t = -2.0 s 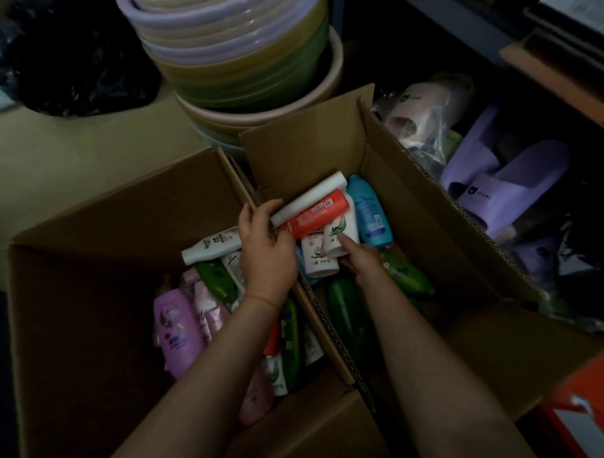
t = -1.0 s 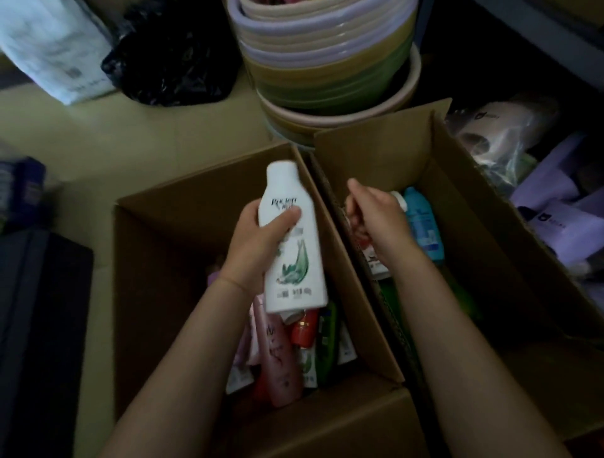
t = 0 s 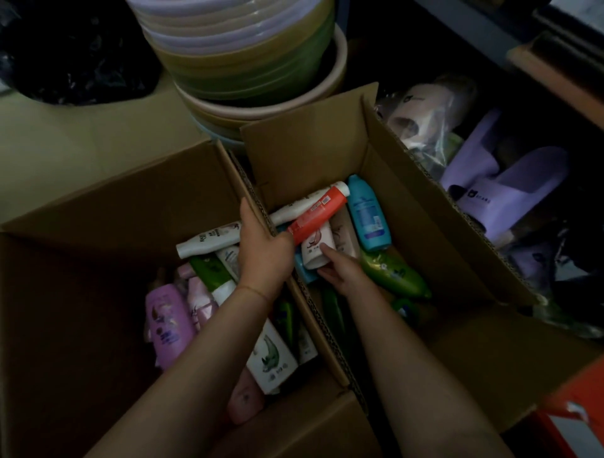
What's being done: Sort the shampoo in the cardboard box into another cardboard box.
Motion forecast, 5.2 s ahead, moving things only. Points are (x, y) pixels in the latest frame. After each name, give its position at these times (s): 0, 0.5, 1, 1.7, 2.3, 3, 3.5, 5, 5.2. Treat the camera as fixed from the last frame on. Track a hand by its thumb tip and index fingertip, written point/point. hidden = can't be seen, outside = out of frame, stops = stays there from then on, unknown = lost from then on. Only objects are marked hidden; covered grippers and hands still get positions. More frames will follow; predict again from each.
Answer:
white shampoo bottle with reddish picture: (316, 244) (333, 240) (279, 170) (247, 280) stops
green shampoo bottle: (334, 316) (334, 316) (334, 316) (334, 316) (346, 320) (357, 216) (383, 221) (182, 294) (199, 321)
olive green shampoo bottle: (396, 274) (396, 274) (396, 274) (396, 274) (396, 274) (396, 274) (383, 272) (219, 266) (183, 276)
left hand: (291, 233)/(263, 187) (292, 227)/(257, 192) (216, 169)/(245, 177) (264, 218)/(257, 195) (330, 270)/(327, 298) (373, 243)/(312, 183) (388, 249)/(355, 221) (190, 282)/(186, 276) (200, 277)/(198, 278)
right hand: (317, 245)/(322, 250) (338, 255)/(333, 248) (285, 250)/(277, 224) (337, 209)/(333, 223) (338, 286)/(341, 302) (369, 186)/(342, 198) (392, 249)/(392, 254) (201, 269)/(204, 262) (240, 186)/(231, 198)

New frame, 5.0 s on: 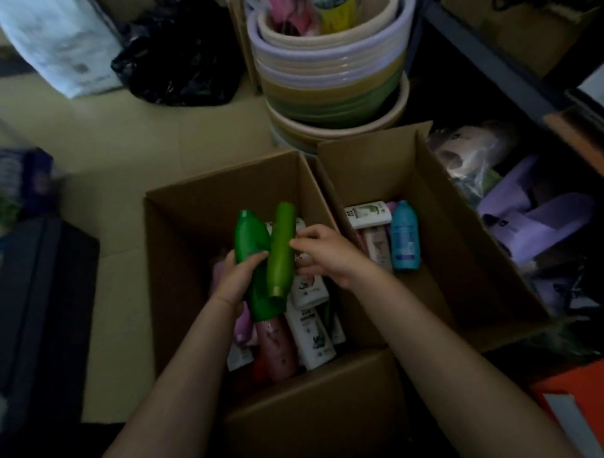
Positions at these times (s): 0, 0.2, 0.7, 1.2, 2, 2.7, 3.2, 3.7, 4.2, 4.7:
green shampoo bottle: (255, 264) (262, 289) (242, 298) stops
green shampoo bottle: hidden hidden (376, 317) (372, 290) (315, 239) stops
beige shampoo bottle: (377, 247) (377, 247) (377, 247) (377, 247) (377, 247) (380, 246) (400, 210) (391, 220) (380, 213) (383, 210)
blue shampoo bottle: (405, 235) (405, 235) (405, 235) (405, 235) (405, 235) (405, 235) (405, 235) (405, 235) (394, 247) (397, 213)
left hand: (268, 254)/(261, 251) (275, 252)/(267, 255) (352, 252)/(330, 206) (358, 248)/(333, 205) (322, 219)/(295, 199) (366, 228)/(358, 250) (372, 227)/(364, 249) (412, 213)/(389, 188) (396, 206)/(369, 187) (398, 203)/(371, 184)
right hand: (289, 242)/(290, 238) (331, 187)/(323, 195) (378, 294)/(388, 291) (363, 297)/(366, 285) (385, 245)/(376, 247) (377, 249)/(373, 256) (403, 201)/(416, 201) (431, 185)/(399, 190) (386, 268)/(400, 269) (391, 232)/(385, 228)

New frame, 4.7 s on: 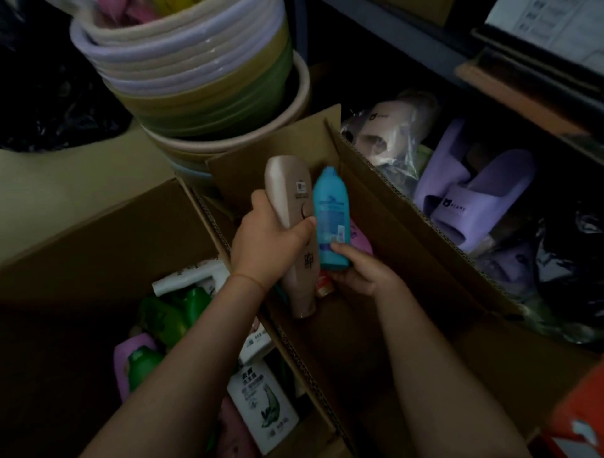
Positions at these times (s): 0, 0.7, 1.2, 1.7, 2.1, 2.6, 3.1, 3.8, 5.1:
beige shampoo bottle: (293, 234) (188, 320) (164, 319) stops
blue shampoo bottle: (331, 219) (213, 268) (205, 267) stops
blue shampoo bottle: (276, 294) (276, 294) (276, 294) (280, 279) (285, 282) (216, 246) (212, 292) (187, 296) (187, 296)
red shampoo bottle with gold cap: (324, 283) (324, 283) (324, 283) (324, 283) (324, 283) (324, 283) (324, 283) (286, 266) (254, 436)
white shampoo bottle with light green leaf: (284, 232) (284, 232) (284, 232) (284, 232) (284, 232) (284, 232) (284, 232) (284, 232) (298, 242)
left hand: (315, 216)/(278, 199) (170, 298)/(165, 295) (276, 256)/(230, 224) (261, 264)/(229, 225) (266, 261)/(229, 221) (241, 204)/(219, 211) (229, 258)/(194, 257) (269, 249)/(210, 213) (260, 217)/(265, 250)
right hand: (326, 247)/(323, 240) (212, 214)/(217, 248) (315, 262)/(311, 268) (282, 284)/(294, 282) (291, 273)/(292, 276) (259, 216)/(246, 228) (312, 278)/(325, 265) (297, 260)/(296, 265) (299, 249)/(305, 219)

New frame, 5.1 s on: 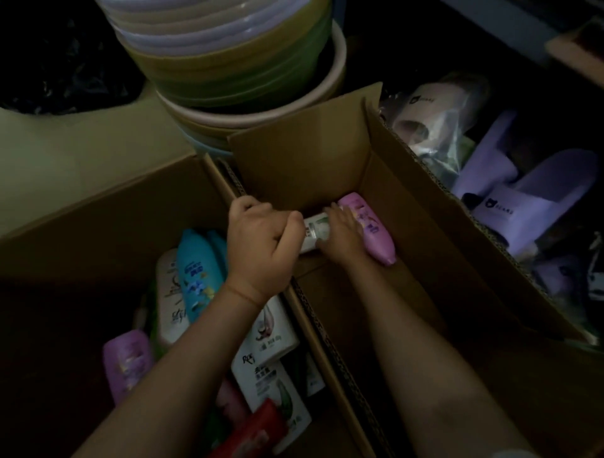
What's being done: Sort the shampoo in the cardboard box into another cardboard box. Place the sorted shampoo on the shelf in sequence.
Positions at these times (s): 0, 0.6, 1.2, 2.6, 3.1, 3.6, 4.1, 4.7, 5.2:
white shampoo bottle with light green leaf: (315, 231) (322, 254) (232, 268) (123, 374) stops
pink shampoo bottle: (370, 228) (370, 228) (370, 228) (349, 246) (169, 302) (51, 355) stops
open cardboard box: (165, 330) (165, 330) (165, 330) (165, 330) (165, 330) (189, 365) (163, 365) (168, 382) outside
left hand: (292, 207)/(294, 245) (295, 202)/(299, 240) (66, 244)/(54, 222) (331, 216)/(328, 244) (31, 310)/(11, 276) (137, 299)/(125, 263) (26, 385)/outside outside outside
right hand: (318, 240)/(326, 209) (305, 275)/(321, 250) (192, 227)/(206, 222) (337, 260)/(341, 251) (160, 269)/(184, 270) (240, 247)/(246, 207) (256, 306)/(261, 310) (241, 328)/(279, 350) (220, 365)/(234, 393)

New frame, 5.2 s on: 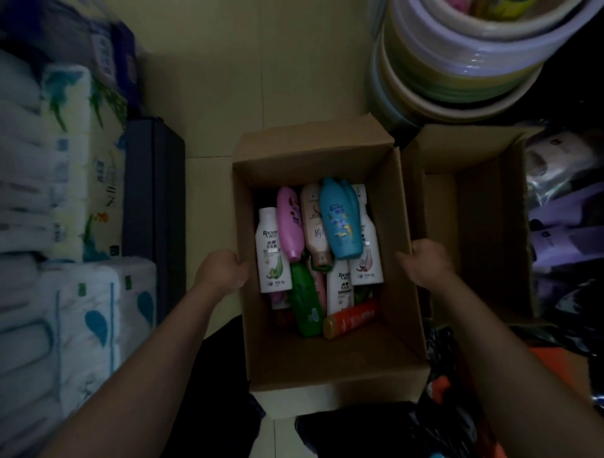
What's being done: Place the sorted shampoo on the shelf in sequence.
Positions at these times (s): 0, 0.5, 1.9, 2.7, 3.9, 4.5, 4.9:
blue shampoo bottle: (340, 218) (340, 218) (340, 218) (340, 218) (340, 218) outside hidden
open cardboard box: (328, 264) outside outside outside outside hidden hidden
left hand: (247, 262)/(237, 279) outside unknown
right hand: (396, 252)/(401, 264) outside unknown

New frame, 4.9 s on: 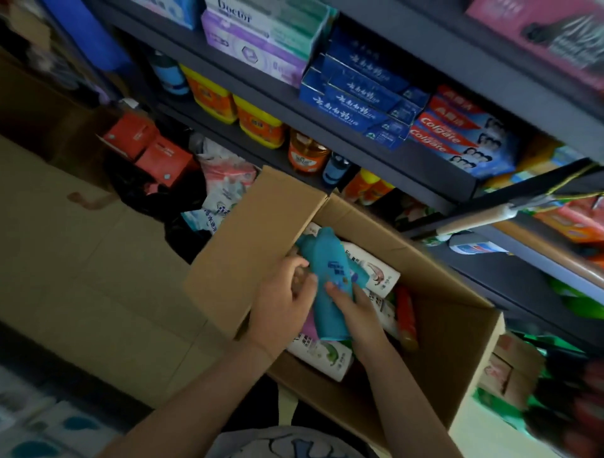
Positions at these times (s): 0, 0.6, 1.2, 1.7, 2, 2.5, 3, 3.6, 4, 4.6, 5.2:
blue shampoo bottle: (355, 272) (323, 256) (390, 308) outside hidden outside outside outside outside hidden hidden
blue shampoo bottle: (330, 283) (274, 256) (287, 259) (574, 311) outside outside (601, 247) outside outside outside outside
left hand: (312, 274)/(308, 262) (289, 244)/(284, 242) (311, 256)/(310, 250) outside outside outside outside outside outside outside outside
right hand: (324, 284)/(325, 286) (330, 267)/(347, 257) (380, 321)/(364, 295) outside outside outside outside outside outside outside outside

